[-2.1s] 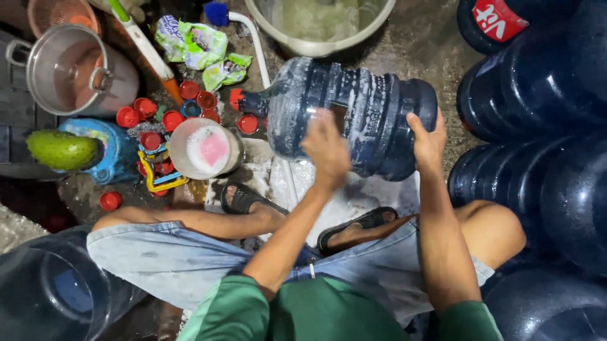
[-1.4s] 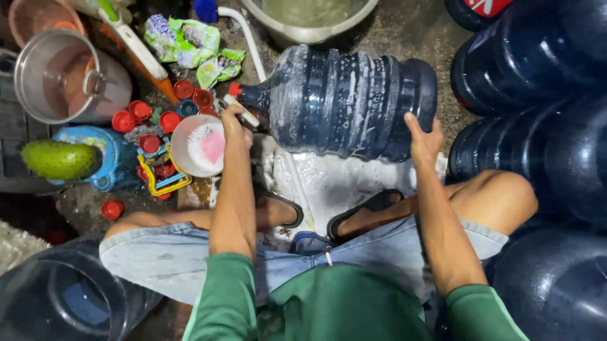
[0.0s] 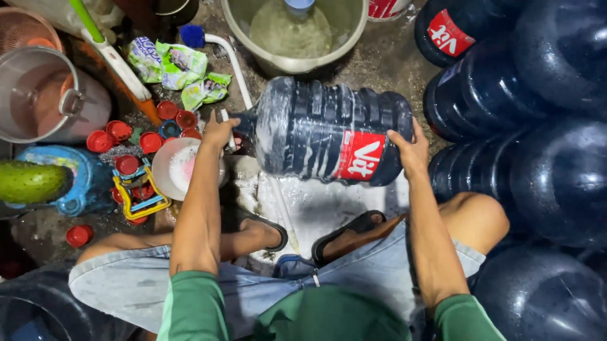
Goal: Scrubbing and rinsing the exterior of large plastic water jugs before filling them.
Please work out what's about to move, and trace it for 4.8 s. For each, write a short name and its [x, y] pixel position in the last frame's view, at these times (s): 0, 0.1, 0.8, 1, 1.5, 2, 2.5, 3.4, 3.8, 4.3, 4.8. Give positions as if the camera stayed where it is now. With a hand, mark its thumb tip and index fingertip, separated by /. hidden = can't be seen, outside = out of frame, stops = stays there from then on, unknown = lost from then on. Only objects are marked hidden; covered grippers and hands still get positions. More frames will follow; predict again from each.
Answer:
large blue water jug with red cap and Vit label: [330, 133] [329, 131] [324, 132] [325, 131] [316, 133] [318, 130] [316, 135] [322, 126] [321, 133] [319, 132] [315, 135]
small hand scrub brush: [227, 129] [226, 128] [199, 167] [193, 158] [291, 123] [326, 151] [300, 151] [297, 166] [349, 135] [340, 113] [356, 110]
left hand: [236, 119]/[214, 110] [235, 122]/[223, 125] [206, 182]/[200, 168] [201, 172]/[180, 157] [292, 120]/[295, 121] [338, 159]/[336, 145] [311, 143]/[316, 152] [313, 162]/[296, 161] [338, 132]/[334, 132] [346, 121]/[345, 108] [360, 111]/[356, 94]
right hand: [387, 129]/[410, 117] [386, 128]/[411, 116] [380, 134]/[405, 127] [385, 134]/[407, 130] [389, 132]/[387, 137] [383, 142]/[384, 140] [381, 134]/[385, 136] [388, 126]/[390, 129] [389, 129]/[387, 134] [394, 134]/[390, 140] [397, 134]/[385, 144]

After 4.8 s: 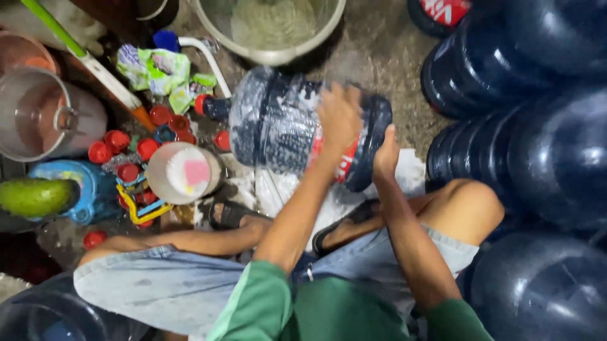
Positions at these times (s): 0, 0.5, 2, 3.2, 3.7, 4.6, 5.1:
large blue water jug with red cap and Vit label: [305, 126] [306, 126] [306, 122] [308, 118] [313, 109] [320, 120] [321, 121]
small hand scrub brush: [345, 97] [370, 111] [265, 89] [209, 108] [198, 112] [180, 162] [187, 157]
left hand: [350, 98]/[343, 80] [385, 123]/[378, 104] [280, 104]/[271, 81] [219, 117]/[212, 112] [204, 105]/[202, 100] [191, 163]/[188, 171] [204, 169]/[185, 163]
right hand: [390, 120]/[380, 130] [392, 130]/[376, 133] [382, 119]/[376, 122] [353, 157]/[370, 148] [383, 130]/[384, 129] [381, 127]/[408, 111] [383, 124]/[410, 110]

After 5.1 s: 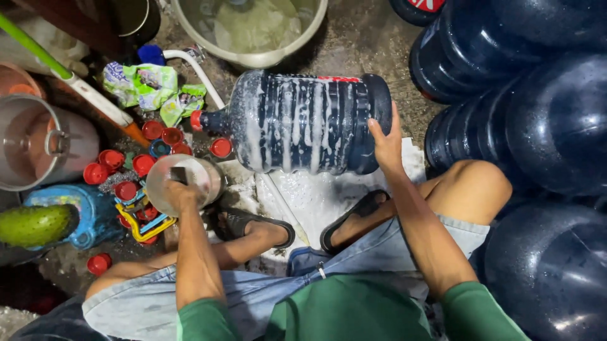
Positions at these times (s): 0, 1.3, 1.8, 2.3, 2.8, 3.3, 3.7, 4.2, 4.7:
large blue water jug with red cap and Vit label: [305, 123] [310, 109] [304, 110] [307, 117] [310, 129] [317, 125] [360, 90] [299, 83] [273, 84]
small hand scrub brush: [178, 177] [342, 77] [343, 104] [323, 136] [221, 148] [212, 138] [253, 139] [217, 154] [186, 167]
left hand: [197, 186]/[177, 184] [351, 105]/[356, 66] [349, 126]/[358, 90] [319, 145]/[323, 133] [229, 149]/[208, 141] [204, 134]/[204, 132] [242, 142]/[252, 136] [269, 143]/[277, 139] [197, 184]/[189, 178]
right hand: [367, 119]/[392, 100] [388, 101]/[399, 88] [384, 98]/[396, 85] [364, 106]/[390, 88] [366, 110]/[385, 88] [391, 96]/[396, 102] [443, 53]/[451, 36] [290, 169]/[268, 116] [297, 121]/[287, 89]

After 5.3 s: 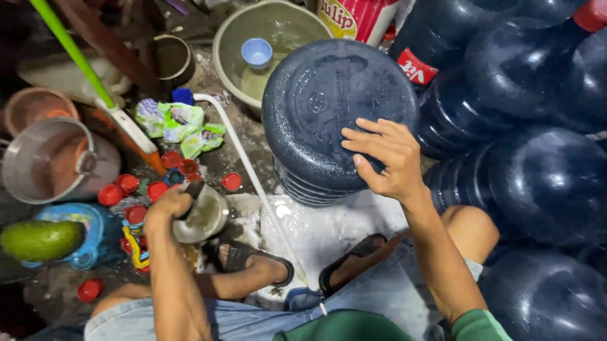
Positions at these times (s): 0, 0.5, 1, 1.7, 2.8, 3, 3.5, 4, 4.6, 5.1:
small hand scrub brush: [191, 195] [362, 137] [324, 62] [373, 124] [338, 145] [282, 104] [332, 89] [402, 98] [386, 48] [410, 82]
left hand: [195, 198]/[194, 195] [367, 163]/[369, 124] [327, 77]/[319, 62] [358, 136]/[369, 114] [328, 167]/[340, 139] [280, 118]/[280, 97] [334, 104]/[346, 90] [391, 119]/[404, 93] [386, 62]/[387, 50] [407, 105]/[415, 73]
right hand: [353, 154]/[345, 147] [390, 134]/[424, 108] [383, 124]/[409, 92] [402, 111]/[421, 84] [399, 102]/[418, 77] [400, 102]/[418, 78] [399, 108]/[416, 83] [414, 101]/[414, 75] [382, 117]/[407, 80] [388, 107]/[392, 95]

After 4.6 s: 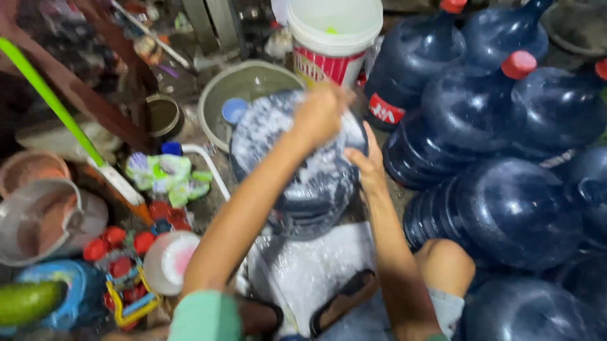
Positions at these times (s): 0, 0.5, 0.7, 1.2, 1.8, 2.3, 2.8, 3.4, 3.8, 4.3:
large blue water jug with red cap and Vit label: [301, 163] [297, 161] [298, 159] [300, 159] [297, 160] [297, 160] [301, 151] stops
small hand scrub brush: [341, 98] [364, 123] [272, 76] [293, 90] [335, 142] [245, 161] [292, 196] [279, 191] [226, 149] [265, 187]
left hand: [343, 108]/[343, 100] [363, 141]/[366, 116] [285, 95]/[276, 71] [297, 106]/[295, 85] [332, 155]/[343, 142] [251, 181]/[246, 158] [289, 195]/[277, 188] [281, 196]/[263, 185] [234, 164]/[216, 148] [276, 198]/[260, 185]
right hand: [344, 152]/[364, 122] [349, 143]/[352, 134] [352, 145]/[366, 119] [365, 138]/[369, 119] [370, 128]/[362, 114] [349, 133]/[358, 118] [350, 137]/[364, 119] [349, 143]/[371, 127] [347, 131]/[367, 120] [342, 134]/[370, 123]

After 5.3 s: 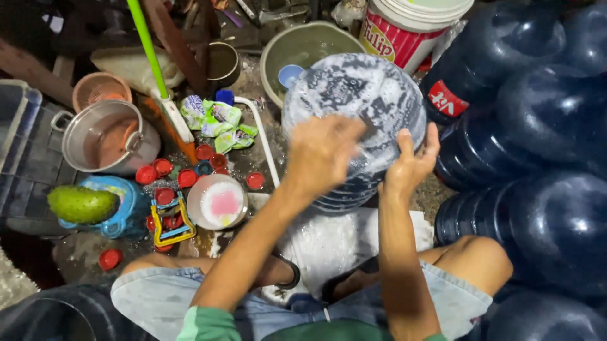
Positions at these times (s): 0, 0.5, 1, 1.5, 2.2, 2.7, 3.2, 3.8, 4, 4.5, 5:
large blue water jug with red cap and Vit label: [352, 131] [362, 129] [361, 126] [361, 121] [350, 131] [344, 138] [361, 132] [341, 125] [346, 119] [345, 120] [353, 122]
small hand scrub brush: [357, 128] [299, 91] [341, 169] [297, 98] [382, 144] [359, 55] [327, 111] [307, 157] [265, 102] [312, 167] [302, 140]
left hand: [356, 144]/[364, 124] [307, 109]/[296, 85] [354, 174]/[338, 158] [310, 115]/[299, 91] [374, 158]/[391, 136] [362, 73]/[371, 53] [330, 135]/[325, 106] [313, 171]/[307, 159] [275, 121]/[251, 102] [326, 182]/[305, 165] [268, 147]/[281, 135]
right hand: [399, 129]/[432, 123] [413, 118]/[434, 105] [416, 123]/[447, 116] [397, 136]/[439, 137] [407, 138]/[439, 135] [390, 146]/[428, 135] [421, 136]/[452, 130] [406, 108]/[414, 88] [406, 109]/[417, 89] [407, 125]/[428, 112] [412, 134]/[434, 125]

